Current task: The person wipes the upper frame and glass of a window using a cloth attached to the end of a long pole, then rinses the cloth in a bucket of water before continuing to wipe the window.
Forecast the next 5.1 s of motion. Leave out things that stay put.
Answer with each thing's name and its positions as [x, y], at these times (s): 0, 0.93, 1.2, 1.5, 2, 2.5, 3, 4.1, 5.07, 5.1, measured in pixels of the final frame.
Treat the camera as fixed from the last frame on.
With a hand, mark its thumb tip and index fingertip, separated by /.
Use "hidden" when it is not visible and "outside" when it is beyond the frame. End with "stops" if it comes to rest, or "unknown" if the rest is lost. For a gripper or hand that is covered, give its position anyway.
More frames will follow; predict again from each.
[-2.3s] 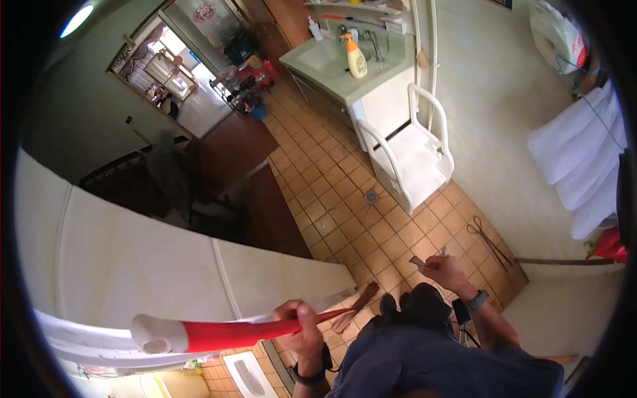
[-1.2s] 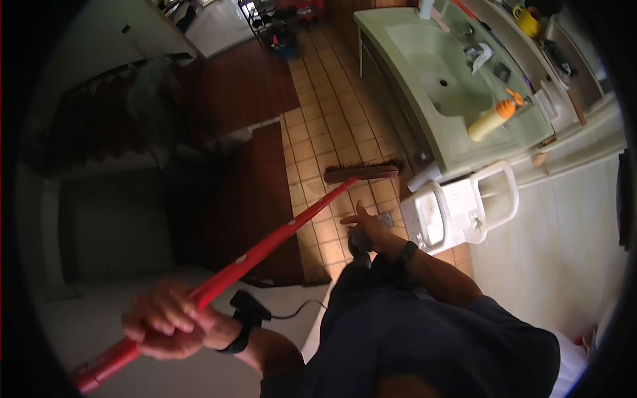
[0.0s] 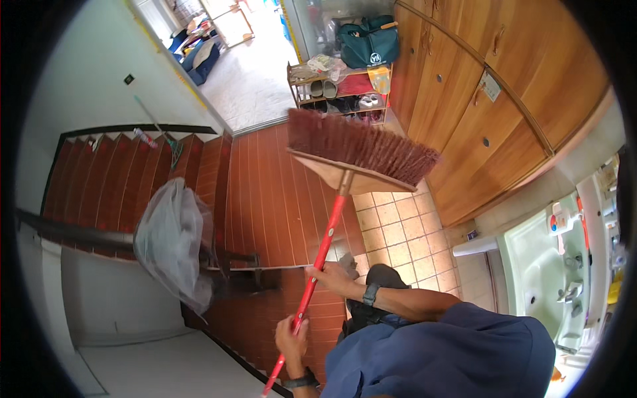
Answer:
red-handled broom: [322, 254] [231, 143] [225, 119] [226, 102] [238, 70] [231, 59] [212, 63] [177, 74] [138, 96] [137, 97]
grey-brown cloth: [345, 267] [274, 110] [253, 72] [245, 45] [246, 18] [223, 29] [196, 40] [158, 68] [130, 85] [130, 85]
left hand: [305, 322]/[295, 319] [243, 161]/[247, 165] [229, 133]/[235, 136] [228, 113]/[232, 117] [225, 79]/[226, 82] [222, 65]/[222, 69] [210, 63]/[210, 68] [175, 73]/[177, 76] [137, 98]/[136, 100] [136, 99]/[135, 101]
right hand: [308, 268]/[315, 278] [267, 103]/[265, 104] [254, 59]/[253, 60] [249, 30]/[249, 30] [244, 14]/[244, 14] [228, 18]/[227, 19] [200, 33]/[199, 34] [156, 65]/[156, 66] [137, 75]/[136, 76] [137, 76]/[136, 77]

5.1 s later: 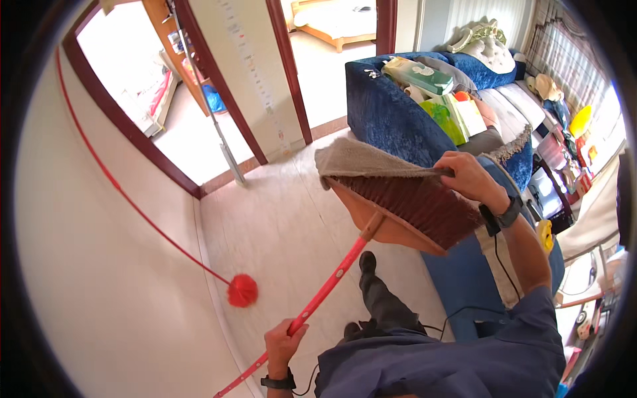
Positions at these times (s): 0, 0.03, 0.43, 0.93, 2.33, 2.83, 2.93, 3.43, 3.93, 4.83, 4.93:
red-handled broom: [332, 282] [328, 270] [288, 169] [304, 105] [323, 32] [311, 29] [316, 26] [322, 15] [324, 5] [367, 1] outside
grey-brown cloth: [373, 159] [370, 149] [364, 67] [329, 30] outside [321, 3] [325, 2] outside outside outside outside
left hand: [306, 326]/[297, 323] [303, 315]/[295, 312] [262, 200]/[253, 196] [289, 130]/[283, 132] [313, 46]/[313, 49] [309, 38]/[308, 41] [312, 34]/[312, 37] [314, 23]/[314, 25] [321, 18]/[320, 20] [349, 28]/[346, 29] [356, 21]/[355, 22]
right hand: [443, 178]/[435, 167] [440, 169]/[432, 159] [401, 67]/[398, 58] [340, 44]/[340, 41] [325, 11]/[326, 12] [309, 20]/[310, 21] [310, 18]/[311, 19] [311, 9]/[311, 9] [325, 3]/[321, 5] outside outside

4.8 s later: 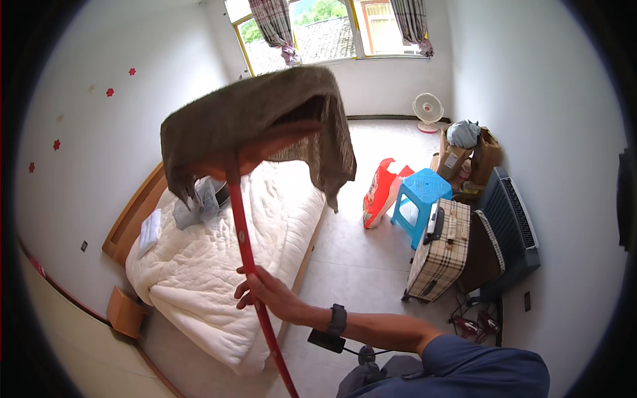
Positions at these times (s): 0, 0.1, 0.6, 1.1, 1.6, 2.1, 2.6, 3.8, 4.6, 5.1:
red-handled broom: [248, 264] [249, 220] [282, 126] [302, 104] [327, 82] [355, 72] [368, 62] [370, 28] [387, 48] [402, 30]
grey-brown cloth: [259, 114] [264, 69] [318, 30] [320, 39] [335, 27] [359, 36] [367, 32] [369, 9] [380, 15] [393, 24]
left hand: outside [298, 367]/[297, 371] [301, 245]/[297, 244] [301, 207]/[300, 210] [320, 145]/[318, 148] [343, 117]/[345, 120] [362, 98]/[364, 100] [373, 50]/[377, 52] [383, 84]/[383, 87] [407, 54]/[408, 57]
right hand: [250, 277]/[238, 280] [255, 263]/[246, 272] [285, 145]/[286, 158] [297, 106]/[299, 112] [321, 93]/[318, 98] [349, 78]/[347, 84] [365, 66]/[364, 71] [369, 26]/[367, 30] [384, 53]/[381, 57] [402, 29]/[401, 32]

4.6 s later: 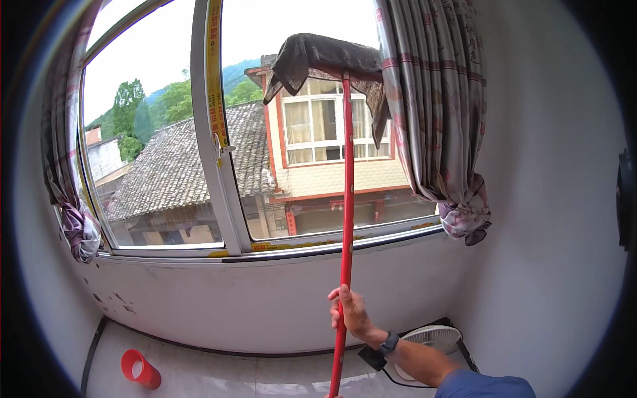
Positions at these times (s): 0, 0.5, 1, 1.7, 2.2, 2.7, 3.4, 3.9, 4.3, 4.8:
red-handled broom: [348, 224] [434, 142] [417, 262] [449, 155] [439, 157] [403, 234] [386, 162] [349, 120] [269, 213] [274, 263]
grey-brown cloth: [333, 62] [372, 107] [395, 140] [389, 83] [377, 20] [383, 88] [355, 5] outside [261, 48] [290, 113]
left hand: [336, 397]/outside [443, 268]/[442, 275] outside [452, 259]/[454, 262] [435, 272]/[434, 277] [363, 381]/[360, 379] [376, 345]/[383, 344] [354, 314]/[357, 300] [306, 386]/[314, 383] outside
right hand: [346, 286]/[330, 299] [436, 136]/[420, 151] [400, 339]/[392, 347] [447, 126]/[435, 143] [440, 143]/[428, 158] [393, 276]/[381, 288] [385, 192]/[370, 212] [341, 113]/[325, 132] [267, 253]/[269, 269] [275, 355]/[273, 357]

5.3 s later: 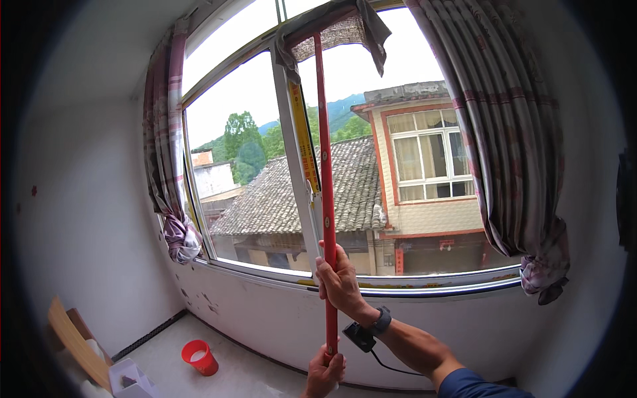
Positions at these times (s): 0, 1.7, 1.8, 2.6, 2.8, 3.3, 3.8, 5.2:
red-handled broom: [327, 189] [268, 3] [275, 7] [323, 7] outside outside outside outside
grey-brown cloth: [330, 28] hidden hidden outside outside outside hidden hidden
knotted grey and pink curtain: [498, 129] [498, 129] [498, 129] [567, 106] [589, 108] [604, 121] [608, 127] [574, 132]
left hand: [337, 356]/[338, 346] [229, 47]/[216, 35] [236, 51]/[224, 39] [193, 111]/[177, 77] outside unknown
right hand: [318, 259]/[319, 243] [450, 258]/[446, 245] [459, 246]/[456, 230] [603, 160]/[598, 144] [619, 162]/[616, 145] unknown

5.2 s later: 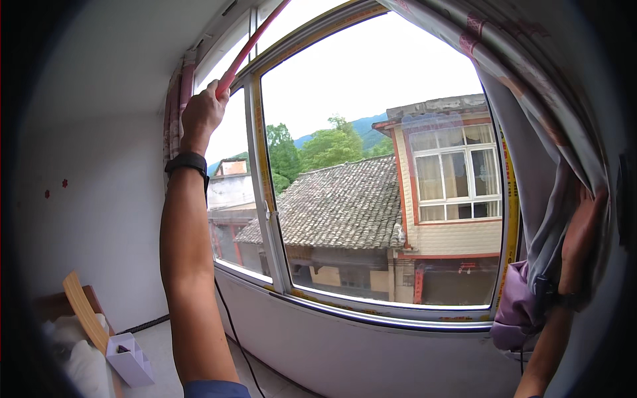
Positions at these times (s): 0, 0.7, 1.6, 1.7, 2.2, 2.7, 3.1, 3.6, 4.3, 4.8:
red-handled broom: [257, 36] [212, 86] [206, 174] [203, 173] [147, 185] [139, 161] [170, 124] [150, 164] [171, 149] [151, 171]
grey-brown cloth: hidden hidden hidden hidden [136, 138] [179, 122] [182, 124] [185, 125] [184, 132] [184, 137]
knotted grey and pink curtain: [542, 129] [454, 126] [409, 142] [409, 142] [409, 142] [409, 142] [409, 142] [409, 142] hidden hidden
left hand: [223, 89]/[214, 83] [191, 148]/[185, 144] [198, 283]/[194, 271] [204, 285]/[200, 272] [142, 272]/[139, 262] [106, 220]/[104, 212] [160, 150]/[158, 143] [120, 224]/[120, 218] [165, 178]/[167, 177] [124, 225]/[123, 223]
right hand: [598, 196]/[599, 169] [502, 223]/[504, 197] [196, 185]/[202, 179] [198, 189]/[202, 181] [142, 195]/[147, 189] [160, 224]/[161, 228] [205, 283]/[208, 288] [214, 310]/[220, 317] [214, 315]/[216, 322] [223, 318]/[230, 325]

